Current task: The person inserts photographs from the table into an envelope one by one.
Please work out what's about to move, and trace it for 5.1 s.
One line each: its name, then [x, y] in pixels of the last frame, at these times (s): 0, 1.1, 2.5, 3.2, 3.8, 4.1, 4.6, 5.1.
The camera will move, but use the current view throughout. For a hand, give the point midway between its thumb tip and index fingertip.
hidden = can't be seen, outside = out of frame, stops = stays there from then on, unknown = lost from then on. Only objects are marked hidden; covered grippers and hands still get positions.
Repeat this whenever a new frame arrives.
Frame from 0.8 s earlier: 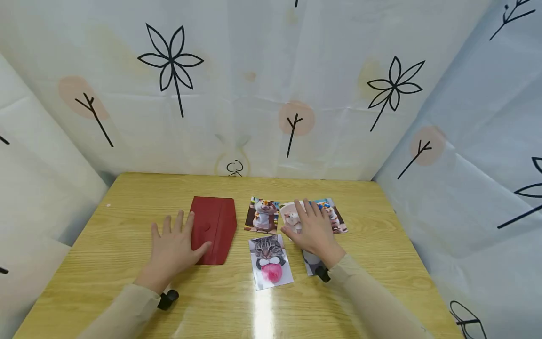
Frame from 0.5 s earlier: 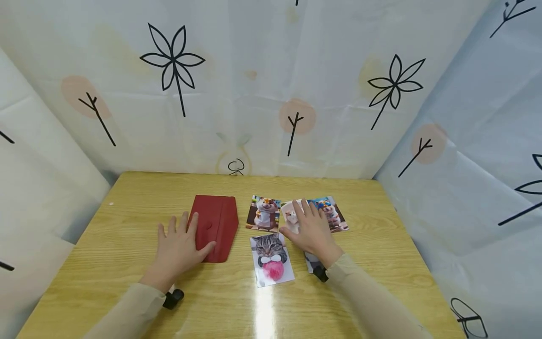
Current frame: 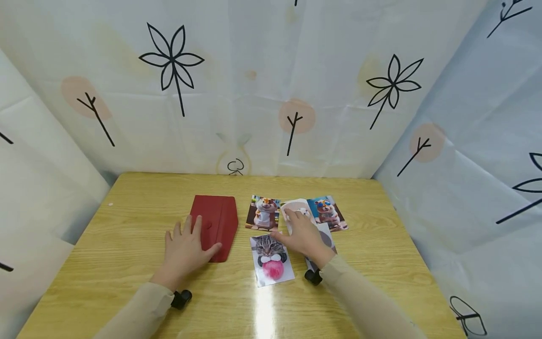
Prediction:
red envelope: [214, 227] [213, 227] [216, 219] [223, 223] [226, 224] [225, 224] [227, 223] [231, 222]
tabby cat photo with pink ball: [272, 260] [273, 260] [279, 252] [272, 217] [259, 218] [253, 221] [250, 225] [247, 225]
left hand: [207, 232] [201, 235] [196, 234] [203, 237] [209, 238] [210, 237] [212, 236] [214, 235]
right hand: [277, 222] [273, 241] [284, 225] [292, 202] [280, 204] [273, 206] [267, 208] [261, 207]

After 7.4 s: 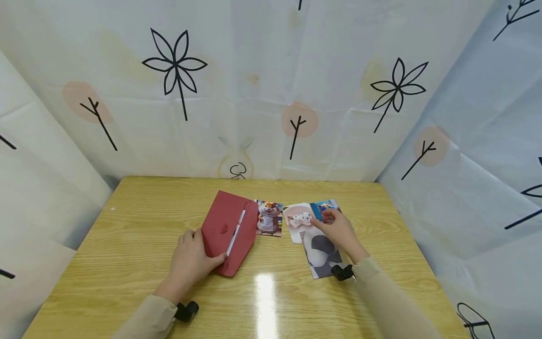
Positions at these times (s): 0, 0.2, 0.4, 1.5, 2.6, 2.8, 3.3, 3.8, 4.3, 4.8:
gray and white photo: [322, 252] [322, 252] [322, 252] [324, 254] [322, 240] [315, 230] [295, 221] [270, 219] [257, 224] [251, 231]
right hand: [316, 218] [319, 219] [323, 221] [327, 227] [331, 211] [331, 207] [314, 201] [293, 201] [278, 208] [270, 213]

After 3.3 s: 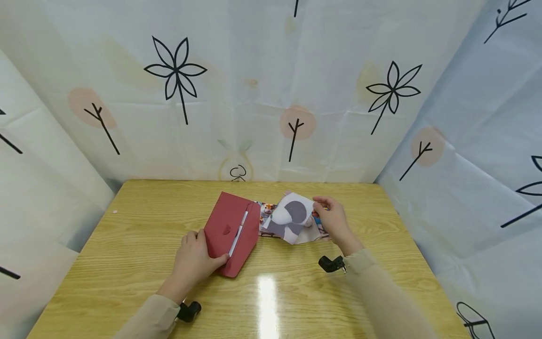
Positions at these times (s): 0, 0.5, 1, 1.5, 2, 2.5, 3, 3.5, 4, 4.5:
gray and white photo: [290, 218] [268, 217] [256, 223] [251, 230] [248, 234] [245, 236] [241, 235] [241, 234] [238, 232] [234, 232]
right hand: [313, 202] [292, 202] [277, 209] [270, 214] [266, 218] [256, 215] [249, 227] [244, 225] [246, 223] [281, 216]

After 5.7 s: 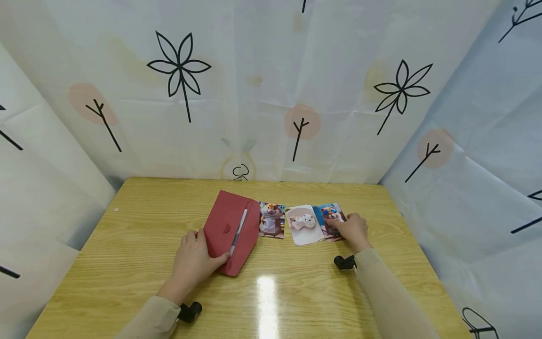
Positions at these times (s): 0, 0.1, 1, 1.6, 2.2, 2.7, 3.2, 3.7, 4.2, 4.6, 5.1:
gray and white photo: [238, 233] [238, 233] [238, 232] [237, 231] [236, 233] [241, 232] [241, 233] [242, 232] [238, 246] [236, 246] hidden
blue photo of cat in sunglasses: [330, 220] [330, 220] [332, 221] [335, 221] [337, 222] [340, 211] [311, 204] [285, 207] [264, 218] [261, 220] [257, 224]
right hand: [338, 219] [338, 221] [339, 223] [347, 220] [351, 220] [353, 211] [323, 207] [297, 212] [276, 222] stops

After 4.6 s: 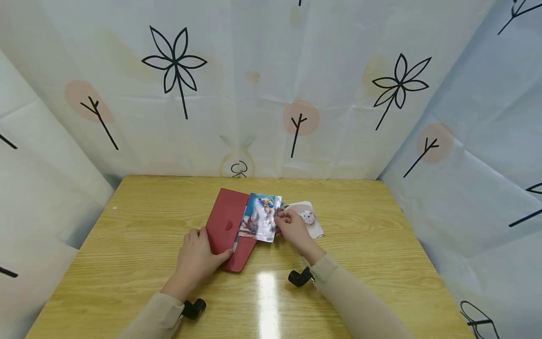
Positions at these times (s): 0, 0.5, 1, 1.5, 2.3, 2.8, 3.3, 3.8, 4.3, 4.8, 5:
blue photo of cat in sunglasses: [259, 218] [254, 221] [245, 226] [241, 228] [239, 228] stops
right hand: [274, 218] [272, 217] [256, 221] [245, 223] [240, 224] [262, 215] [288, 212] [304, 213] [310, 214] [310, 218] [309, 220]

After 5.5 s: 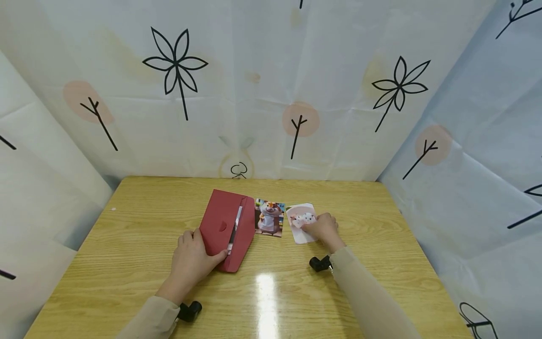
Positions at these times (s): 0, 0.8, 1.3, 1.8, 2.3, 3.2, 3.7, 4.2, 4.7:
blue photo of cat in sunglasses: [235, 231] [236, 231] [236, 230] [234, 232] [234, 231] [234, 239] [231, 248] hidden hidden
pale pink kittens photo: [302, 222] [303, 222] [304, 222] [307, 223] [299, 206] [261, 214] [254, 224] [249, 231] [243, 231]
right hand: [309, 226] [308, 221] [309, 216] [322, 210] [317, 196] [280, 203] [272, 211] [262, 217] [252, 216]

